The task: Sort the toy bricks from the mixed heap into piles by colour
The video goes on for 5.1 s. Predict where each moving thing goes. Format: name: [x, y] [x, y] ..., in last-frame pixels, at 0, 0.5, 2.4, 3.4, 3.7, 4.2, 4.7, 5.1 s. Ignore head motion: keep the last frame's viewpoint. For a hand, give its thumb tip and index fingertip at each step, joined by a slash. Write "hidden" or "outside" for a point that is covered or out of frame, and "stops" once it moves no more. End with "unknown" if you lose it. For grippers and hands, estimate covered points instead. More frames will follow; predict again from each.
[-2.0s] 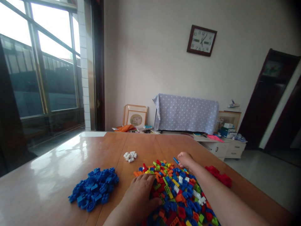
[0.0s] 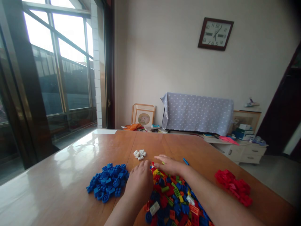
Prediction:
left hand: [150, 172]/[152, 165] [143, 168]/[146, 162] [146, 170]/[149, 165] [148, 172]/[151, 168] [150, 173]/[152, 169] [152, 175]/[153, 170] [152, 174]/[153, 171] [158, 176]/[159, 179]
right hand: [155, 166]/[155, 158] [153, 178]/[151, 173] [177, 160]/[178, 165] [202, 163]/[196, 166] [203, 170]/[197, 171] [211, 167]/[209, 174] [209, 172]/[216, 182] [210, 179]/[211, 184]

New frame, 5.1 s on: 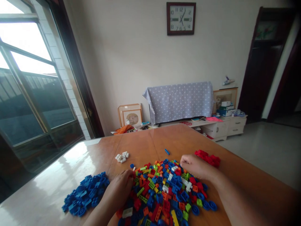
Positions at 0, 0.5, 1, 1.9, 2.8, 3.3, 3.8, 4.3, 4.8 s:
blue brick: hidden hidden hidden [160, 184] [158, 185] [151, 184] hidden hidden hidden
left hand: [132, 177]/[134, 179] [137, 179]/[140, 174] [145, 185]/[148, 182] [141, 181]/[143, 171] [147, 186]/[147, 168] [152, 189]/[154, 183] [94, 165]/[94, 166] [80, 177]/[81, 178] [86, 170]/[85, 168]
right hand: [181, 164]/[183, 169] [178, 190]/[176, 178] [175, 186]/[173, 185] [160, 180]/[157, 181] [157, 182]/[159, 184] [157, 182]/[155, 181] [166, 168]/[165, 166] [167, 167]/[167, 168] [169, 166]/[169, 169]

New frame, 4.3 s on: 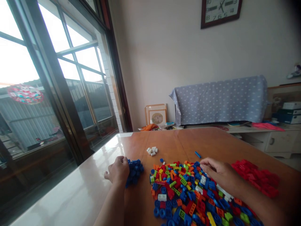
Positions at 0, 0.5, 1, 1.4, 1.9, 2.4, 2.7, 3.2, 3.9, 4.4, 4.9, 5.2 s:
small bunch of blue bricks: hidden hidden hidden hidden hidden hidden hidden hidden [191, 177] [183, 181] [156, 167] [136, 162]
left hand: [125, 157]/[125, 159] [130, 153]/[128, 152] [180, 186]/[176, 164] [188, 205]/[185, 176] [179, 181]/[181, 183] [179, 177]/[183, 178] [185, 192]/[184, 187] [184, 196]/[184, 190] [181, 186]/[185, 182] [189, 190]/[189, 183] [158, 172]/[161, 169] [134, 165]/[135, 163]
right hand: [202, 166]/[200, 167] [204, 166]/[203, 168] [206, 204]/[191, 172] [199, 186]/[189, 174] [197, 176]/[193, 173] [195, 169]/[194, 174] [195, 169]/[200, 176] [192, 174]/[195, 180] [192, 181]/[188, 178] [190, 183]/[187, 178] [192, 176]/[187, 169] [192, 177]/[188, 173]

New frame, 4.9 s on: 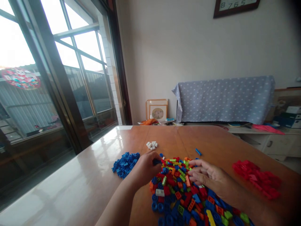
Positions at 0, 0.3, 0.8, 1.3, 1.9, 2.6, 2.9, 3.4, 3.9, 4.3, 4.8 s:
small bunch of blue bricks: [157, 162] [135, 155] [126, 153] hidden hidden hidden hidden hidden hidden hidden hidden
small blue brick: hidden hidden hidden hidden [162, 166] [140, 154] hidden hidden hidden hidden hidden
left hand: [158, 166]/[162, 164] [134, 158]/[134, 156] [129, 152]/[128, 152] [127, 149]/[129, 147] [166, 170]/[168, 166] [140, 157]/[142, 153] [133, 154]/[135, 149] [147, 166]/[152, 164] [154, 167]/[159, 167] [159, 171]/[163, 170] [160, 174]/[162, 176]
right hand: [194, 173]/[188, 166] [194, 174]/[189, 170] [195, 173]/[190, 170] [196, 170]/[190, 169] [198, 167]/[193, 168] [199, 166]/[194, 167] [199, 166]/[195, 167] [199, 167]/[196, 170] [198, 167]/[195, 169] [199, 167]/[196, 170] [199, 167]/[197, 171]

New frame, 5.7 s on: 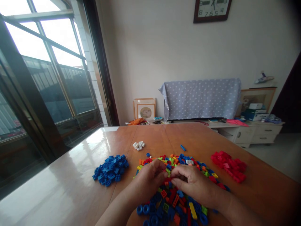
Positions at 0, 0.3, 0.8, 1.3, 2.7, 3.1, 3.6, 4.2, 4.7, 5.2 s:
long red brick: [169, 180] [180, 162] [177, 162] [175, 168] [162, 172] [168, 154] [159, 147] [155, 149] [155, 149] hidden
left hand: [167, 174]/[165, 174] [154, 174]/[157, 174] [153, 180]/[158, 178] [155, 177]/[163, 176] [157, 175]/[162, 171] [145, 157]/[146, 154] [142, 159]/[143, 161] [143, 165]/[145, 167] [138, 161]/[141, 164] [135, 159]/[139, 160]
right hand: [174, 181]/[173, 183] [181, 164]/[180, 167] [181, 164]/[179, 165] [179, 169]/[179, 172] [164, 177]/[164, 175] [169, 157]/[170, 155] [161, 150]/[162, 147] [156, 150]/[157, 149] [156, 150]/[158, 150] [148, 156]/[148, 156]

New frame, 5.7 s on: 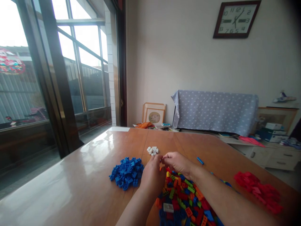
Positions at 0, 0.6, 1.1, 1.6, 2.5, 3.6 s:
small blue brick: [161, 160] [169, 167] [152, 160] hidden hidden hidden
left hand: [162, 168]/[164, 160] [167, 172]/[170, 168] [153, 162]/[154, 160] [129, 159]/[129, 159] [163, 174]/[166, 175] unknown
right hand: [162, 160]/[163, 163] [207, 169]/[201, 172] [212, 173]/[206, 172] [209, 174]/[203, 175] [213, 172]/[207, 173] [213, 173]/[208, 173]

